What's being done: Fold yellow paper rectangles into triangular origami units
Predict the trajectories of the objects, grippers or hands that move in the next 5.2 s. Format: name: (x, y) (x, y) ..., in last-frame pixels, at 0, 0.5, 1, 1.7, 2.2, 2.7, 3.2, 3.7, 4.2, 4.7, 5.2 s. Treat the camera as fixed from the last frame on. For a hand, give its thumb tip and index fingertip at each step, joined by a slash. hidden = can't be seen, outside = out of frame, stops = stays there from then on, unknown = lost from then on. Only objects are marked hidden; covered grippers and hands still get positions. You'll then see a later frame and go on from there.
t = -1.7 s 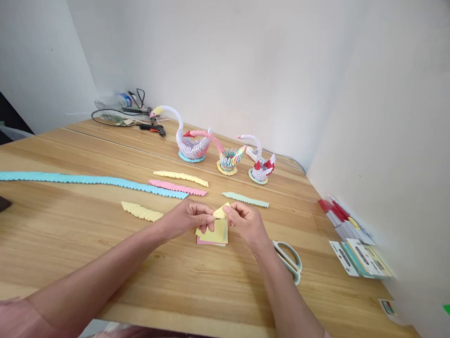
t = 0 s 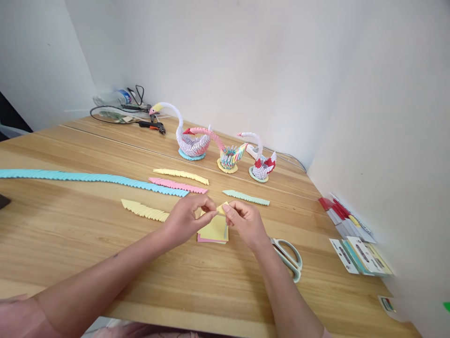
small folded yellow paper piece: (221, 209) (222, 209) (219, 200) (217, 206) (220, 202) (222, 206) (221, 208) (222, 207) (215, 213) stops
left hand: (216, 210)/(212, 216) (217, 211)/(212, 213) (216, 204)/(209, 214) (221, 208)/(210, 217) (219, 206)/(212, 217) (220, 213)/(212, 220) (221, 214)/(211, 224) (221, 215)/(210, 224) (217, 208)/(209, 219) (215, 209)/(211, 212) (213, 211)/(215, 203)
right hand: (223, 206)/(227, 220) (220, 210)/(222, 218) (227, 201)/(223, 205) (227, 203)/(221, 211) (229, 201)/(228, 207) (220, 206)/(225, 217) (227, 199)/(225, 212) (219, 208)/(220, 215) (217, 209)/(217, 217) (223, 200)/(219, 210) (219, 209)/(217, 203)

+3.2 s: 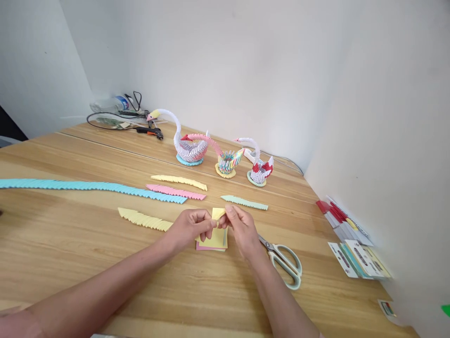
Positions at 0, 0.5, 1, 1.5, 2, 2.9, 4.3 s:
left hand: (219, 222)/(209, 231) (219, 222)/(209, 232) (215, 215)/(207, 227) (213, 216)/(209, 219) (211, 218)/(213, 209) (217, 217)/(217, 213) (214, 213)/(210, 233)
right hand: (225, 206)/(223, 219) (217, 215)/(219, 221) (215, 216)/(215, 224) (221, 207)/(217, 217) (217, 216)/(215, 210) stops

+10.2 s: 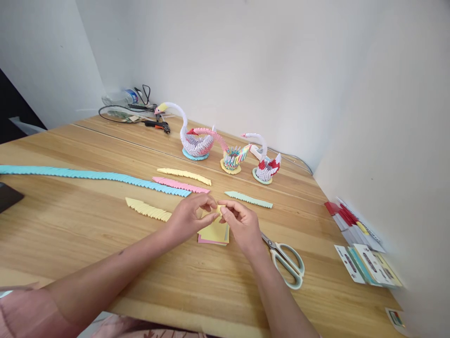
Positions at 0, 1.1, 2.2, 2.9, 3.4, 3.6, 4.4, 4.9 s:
left hand: (217, 212)/(215, 213) (213, 210)/(213, 216) (210, 212)/(228, 200) (214, 208)/(219, 191) (214, 212)/(224, 197) (212, 210)/(221, 195) (212, 210)/(221, 194) (214, 215)/(228, 196)
right hand: (222, 208)/(216, 203) (219, 212)/(216, 202) (220, 211)/(221, 204) (219, 209)/(217, 212) (221, 209)/(221, 216) stops

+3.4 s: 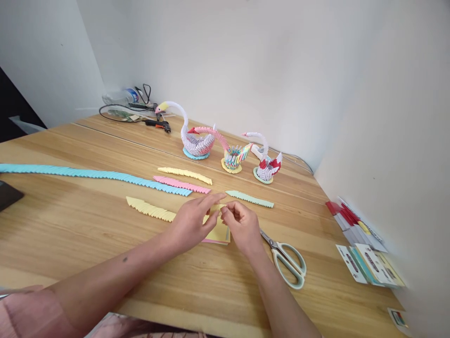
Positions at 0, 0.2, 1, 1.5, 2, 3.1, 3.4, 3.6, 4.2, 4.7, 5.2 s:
left hand: (215, 211)/(225, 196) (213, 209)/(223, 194) (213, 209)/(223, 193) (215, 214)/(230, 195) (220, 205)/(214, 213) (220, 204)/(211, 210) (219, 203)/(214, 212) (216, 206)/(211, 212) (212, 205)/(212, 212) (218, 207)/(219, 214) (216, 207)/(219, 215)
right hand: (223, 208)/(222, 216) (223, 207)/(220, 214) (221, 210)/(219, 215) (223, 211)/(222, 216) (224, 212)/(221, 201) (221, 208)/(218, 200) (222, 205)/(221, 205) (221, 207)/(219, 206) (219, 210)/(221, 204) (223, 212)/(219, 212) (222, 213)/(216, 213)

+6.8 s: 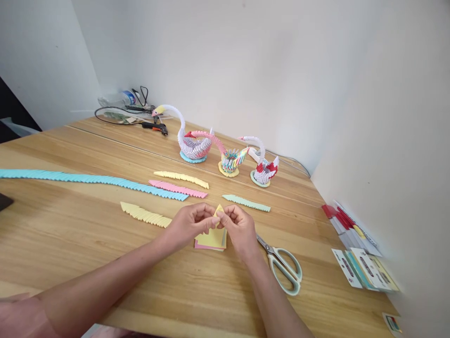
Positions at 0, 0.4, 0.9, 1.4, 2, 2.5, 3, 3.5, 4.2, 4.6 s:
left hand: (220, 217)/(217, 221) (215, 220)/(213, 223) (216, 218)/(213, 225) (212, 209)/(212, 218) (211, 210)/(212, 214) (212, 206)/(209, 212) (215, 210)/(210, 223) (211, 221)/(206, 232) (216, 215)/(210, 226) (213, 206)/(210, 224)
right hand: (218, 211)/(220, 217) (221, 212)/(218, 211) (220, 214)/(216, 215) (217, 213)/(217, 215) (217, 217)/(214, 219) (216, 215)/(214, 217) (222, 212)/(221, 215) (219, 214)/(218, 219) (220, 213)/(219, 213) (225, 217)/(212, 210)

